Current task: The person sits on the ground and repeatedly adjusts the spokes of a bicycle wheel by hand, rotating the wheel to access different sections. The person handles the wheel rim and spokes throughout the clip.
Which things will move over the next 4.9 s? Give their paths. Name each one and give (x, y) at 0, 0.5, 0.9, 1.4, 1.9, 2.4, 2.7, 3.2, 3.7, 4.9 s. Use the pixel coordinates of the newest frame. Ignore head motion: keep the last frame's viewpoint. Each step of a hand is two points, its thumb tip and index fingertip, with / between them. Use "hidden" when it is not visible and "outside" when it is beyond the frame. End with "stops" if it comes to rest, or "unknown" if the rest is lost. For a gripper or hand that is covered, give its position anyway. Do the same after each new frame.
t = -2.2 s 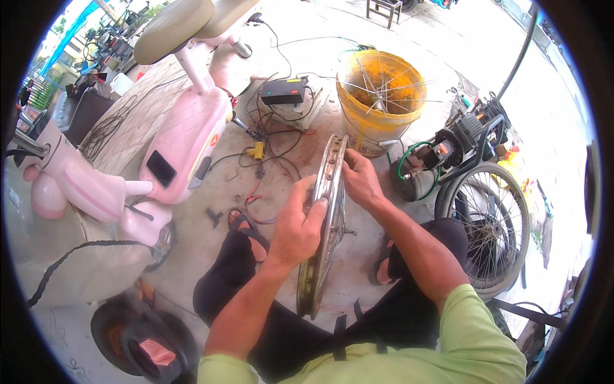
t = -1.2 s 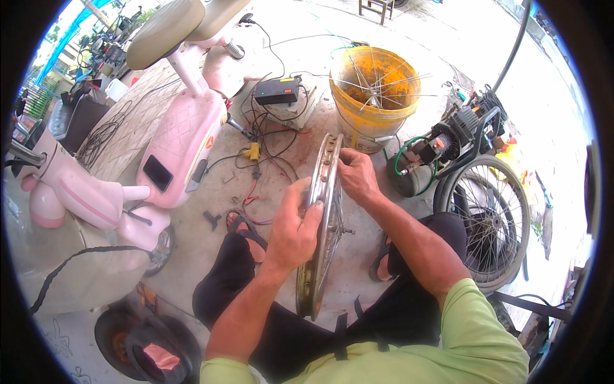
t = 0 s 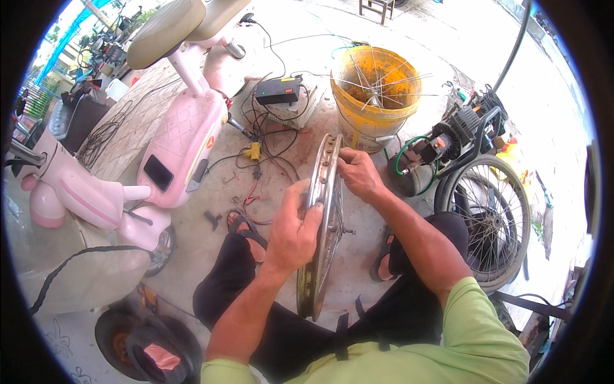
bare metal spoked bicycle wheel: (321, 228) (325, 228) (340, 214) (336, 212) (340, 213) (340, 214) (340, 213) (341, 211) (338, 212) (328, 213)
left hand: (317, 206)/(311, 184) (323, 212)/(316, 188) (306, 199)/(303, 177) (292, 186)/(293, 167) (296, 182)/(297, 164) (300, 181)/(301, 163) (301, 182)/(300, 164) (306, 187)/(306, 168) (300, 188)/(300, 168) (315, 191)/(305, 168)
right hand: (328, 157)/(330, 163) (335, 173)/(334, 170) (321, 176)/(322, 169) (314, 173)/(313, 169) (317, 170)/(315, 164) (318, 168)/(315, 162) (318, 168)/(317, 165) (325, 158)/(330, 154) (322, 155)/(315, 152) (321, 164)/(318, 159)

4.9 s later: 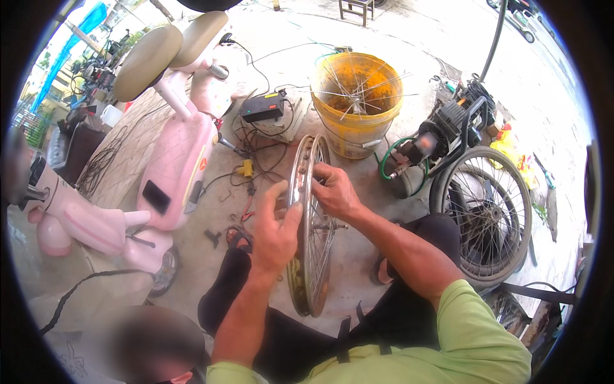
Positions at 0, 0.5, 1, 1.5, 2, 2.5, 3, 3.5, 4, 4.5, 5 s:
bare metal spoked bicycle wheel: (313, 226) (303, 239) (299, 241) (303, 241) (302, 241) (303, 242) (301, 239) (299, 236) (294, 239) (296, 242) (300, 242)
left hand: (297, 207)/(286, 184) (285, 203)/(283, 193) (279, 211)/(282, 202) (282, 209)/(284, 199) (279, 212)/(277, 202) (278, 216)/(281, 208) (270, 205)/(272, 198) (265, 200)/(264, 191) (261, 206)/(258, 198) (266, 217)/(269, 209) (268, 216)/(269, 207)
right hand: (303, 178)/(300, 174) (291, 207)/(288, 200) (285, 216)/(285, 208) (289, 215)/(288, 208) (285, 218)/(283, 208) (287, 220)/(284, 211) (278, 210)/(277, 204) (274, 203)/(273, 200) (268, 210)/(271, 207) (272, 219)/(275, 214) (272, 221)/(272, 212)

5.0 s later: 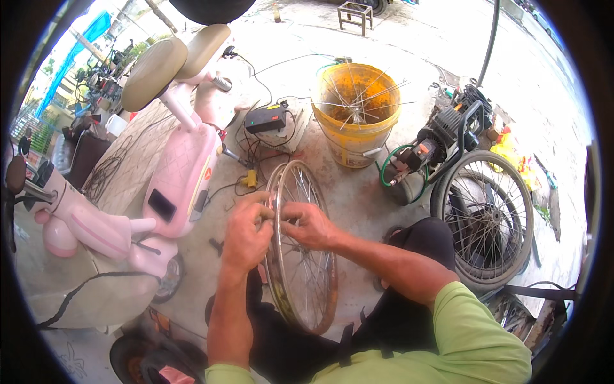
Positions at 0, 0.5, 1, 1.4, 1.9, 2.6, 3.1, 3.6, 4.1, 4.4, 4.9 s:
left hand: (271, 223)/(272, 215) (270, 220)/(271, 213) (267, 217)/(268, 208) (273, 222)/(272, 212) (272, 223)/(273, 213) (270, 220)/(271, 211) (274, 221)/(275, 214) (273, 219)/(274, 210) (307, 235)/(307, 222) (356, 258)/(353, 249) (352, 260)/(353, 247)

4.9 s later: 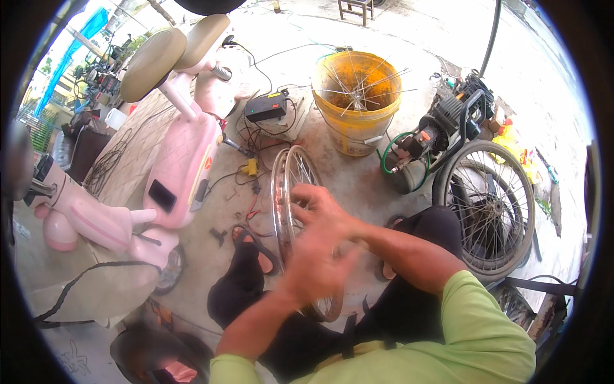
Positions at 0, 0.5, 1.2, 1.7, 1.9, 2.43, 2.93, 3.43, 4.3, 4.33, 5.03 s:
left hand: (355, 246)/(356, 233) (282, 194)/(279, 186) (279, 201)/(278, 194) (274, 204)/(275, 197) (277, 205)/(277, 199) (274, 206)/(275, 198) (281, 213)/(281, 208) stops
right hand: (285, 209)/(281, 202) (292, 219)/(290, 211) (285, 205)/(288, 205) (284, 207)/(286, 207) (284, 208)/(285, 212) (284, 208)/(287, 212) (285, 217)/(285, 224) (284, 217)/(286, 215) stops

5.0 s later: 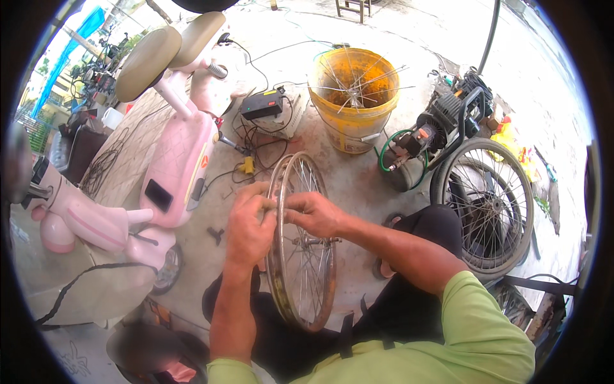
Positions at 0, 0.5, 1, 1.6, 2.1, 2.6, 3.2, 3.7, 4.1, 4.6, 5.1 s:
right hand: (279, 216)/(279, 213) (280, 216)/(277, 211) (281, 217)/(282, 210) (283, 218)/(283, 211) (282, 220)/(282, 213) (293, 195)/(295, 192) (290, 210)/(290, 207) (280, 217)/(281, 214) stops

